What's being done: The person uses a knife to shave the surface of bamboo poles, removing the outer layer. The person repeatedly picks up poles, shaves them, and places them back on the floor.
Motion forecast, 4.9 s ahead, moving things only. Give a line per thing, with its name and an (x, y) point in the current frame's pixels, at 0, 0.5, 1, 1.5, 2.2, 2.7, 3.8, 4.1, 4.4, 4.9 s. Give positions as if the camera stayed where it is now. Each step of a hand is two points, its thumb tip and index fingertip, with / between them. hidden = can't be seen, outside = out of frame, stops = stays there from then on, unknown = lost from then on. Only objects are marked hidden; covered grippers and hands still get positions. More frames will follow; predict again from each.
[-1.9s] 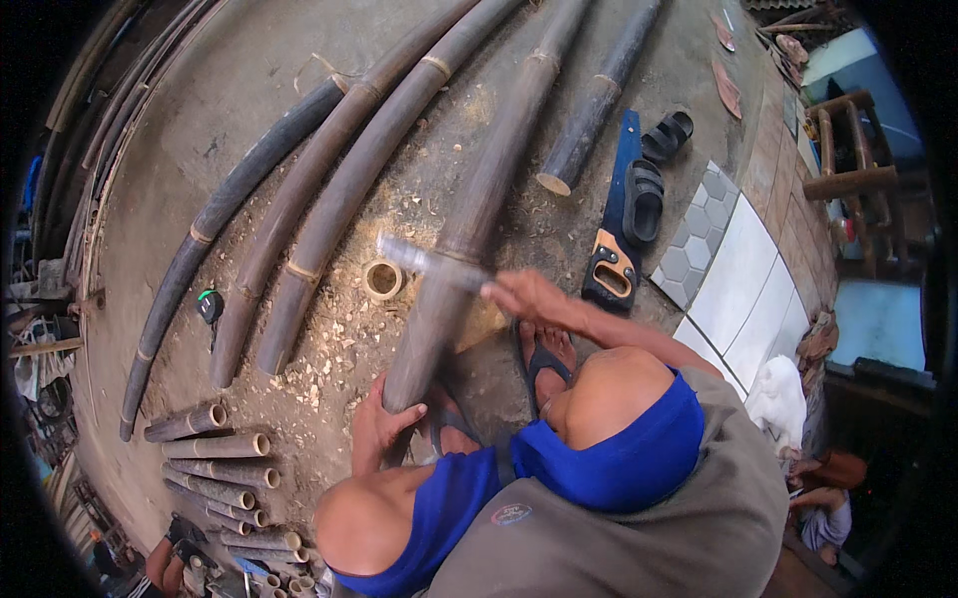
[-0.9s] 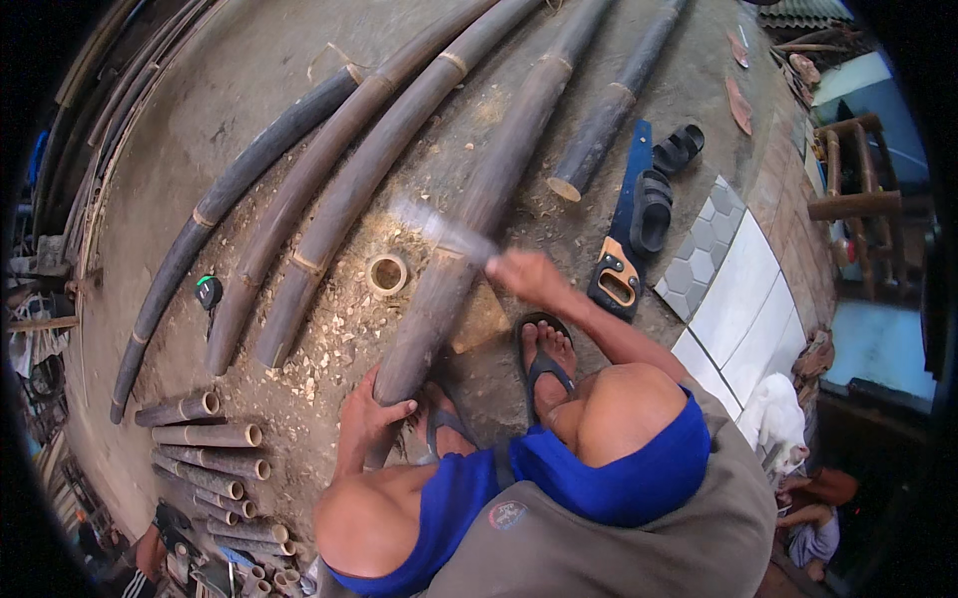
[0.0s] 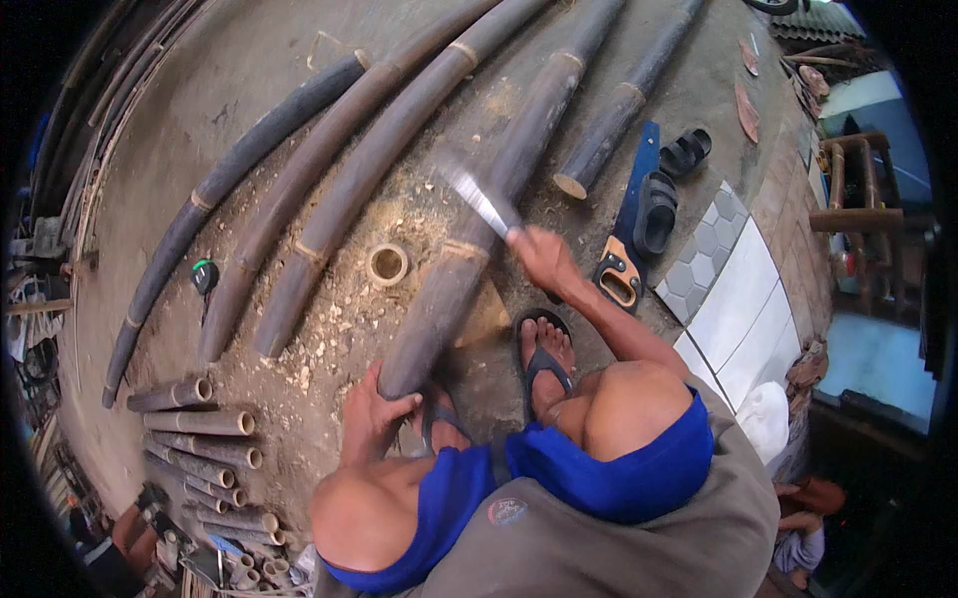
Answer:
long steel knife: (491, 212) (461, 238) (441, 267) (458, 222) (528, 181) (527, 181) (433, 242) (444, 226) (444, 219) (454, 206)
thick dark bamboo pole: (470, 239) (473, 216) (465, 222) (456, 242) (474, 208) (442, 258) (424, 272) (428, 268) stops
left hand: (419, 401)/(387, 362) (404, 400)/(384, 359) (393, 396)/(382, 358) (391, 390)/(385, 356) (408, 387)/(373, 341) (363, 448)/(325, 411) (398, 379)/(359, 337) (401, 377)/(364, 334) stops
right hand: (499, 260)/(514, 269) (500, 255)/(518, 263) (481, 280)/(498, 282) (482, 273)/(497, 278) (537, 218)/(532, 243) (538, 210)/(542, 235) (471, 259)/(495, 262) (487, 229)/(505, 239) (489, 225)/(508, 233) (486, 237)/(501, 243)

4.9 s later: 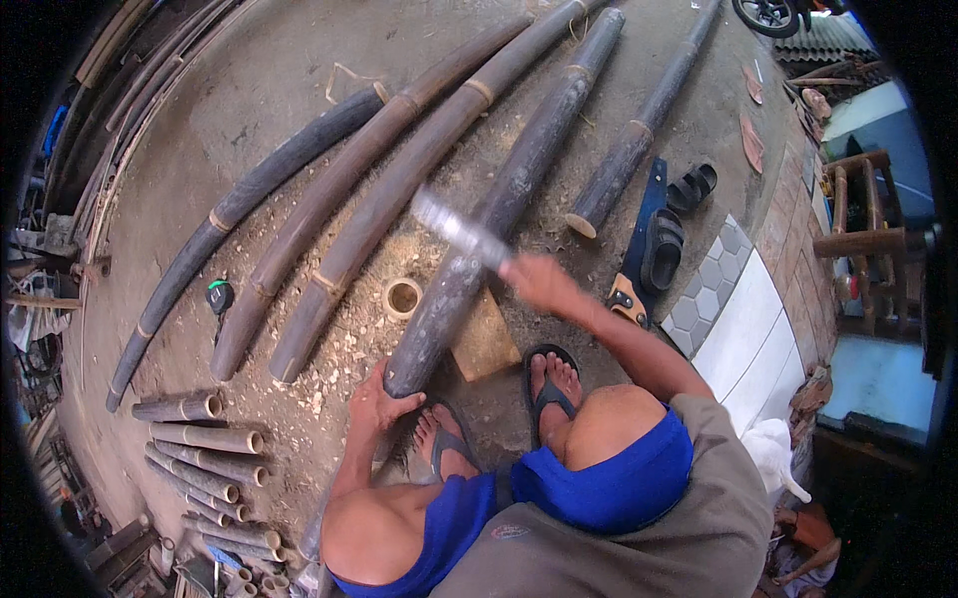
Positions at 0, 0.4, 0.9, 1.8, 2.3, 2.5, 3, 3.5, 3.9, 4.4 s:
long steel knife: (473, 239) (456, 258) (445, 286) (459, 275) (473, 238) (504, 195) (469, 241) (458, 281) (489, 197) (447, 296)
thick dark bamboo pole: (448, 296) (448, 300) (438, 312) (444, 304) (446, 303) (447, 303) (446, 302) (447, 309) (446, 301) (438, 322)
right hand: (503, 271)/(517, 277) (497, 272)/(513, 276) (492, 291)/(509, 291) (499, 275)/(518, 279) (502, 272)/(518, 280) (515, 246)/(530, 259) (508, 257)/(526, 265) (496, 275)/(515, 281) (514, 238)/(530, 253) (488, 292)/(511, 293)

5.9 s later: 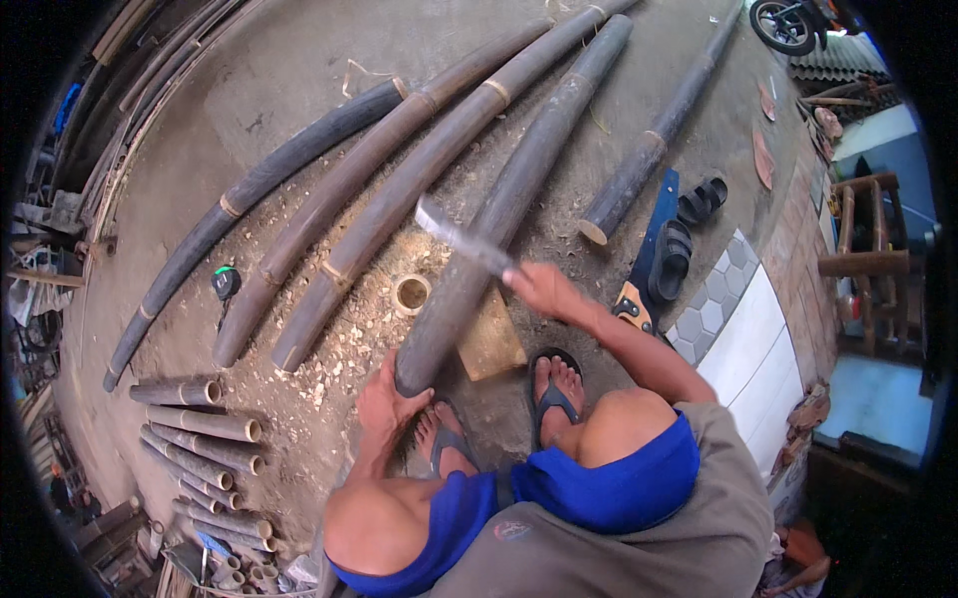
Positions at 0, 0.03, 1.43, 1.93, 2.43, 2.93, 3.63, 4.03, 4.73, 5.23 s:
long steel knife: (476, 247) (468, 265) (493, 211) (490, 197) (468, 253) (519, 178) (471, 237) (448, 276) (491, 201) (457, 265)
right hand: (516, 247)/(526, 267) (509, 266)/(525, 278) (505, 249)/(520, 261) (512, 236)/(530, 250) (502, 266)/(518, 274) (512, 234)/(527, 245) (506, 251)/(519, 271) (491, 276)/(508, 282) (506, 249)/(518, 260) (494, 269)/(512, 278)

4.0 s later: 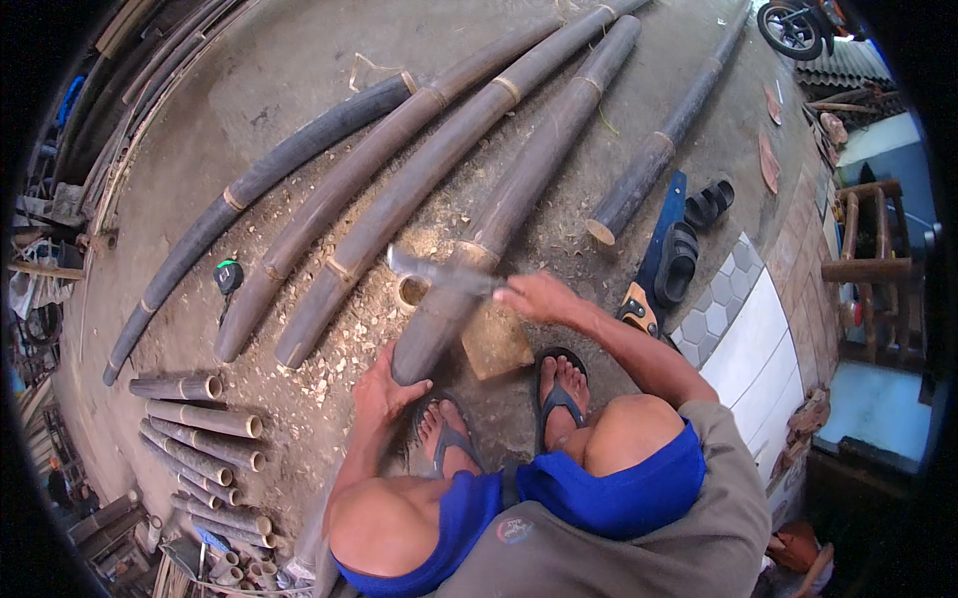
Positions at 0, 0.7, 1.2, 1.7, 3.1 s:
long steel knife: (458, 280) (503, 205) (468, 269) (482, 227) (599, 221)
left hand: (427, 388)/(391, 341) (432, 382)/(394, 335) (427, 384)/(393, 336) (425, 385)/(399, 337) (463, 345)/(435, 307)
right hand: (502, 281)/(518, 287) (518, 254)/(529, 265) (505, 274)/(522, 283) (503, 270)/(518, 283) (600, 249)/(594, 273)

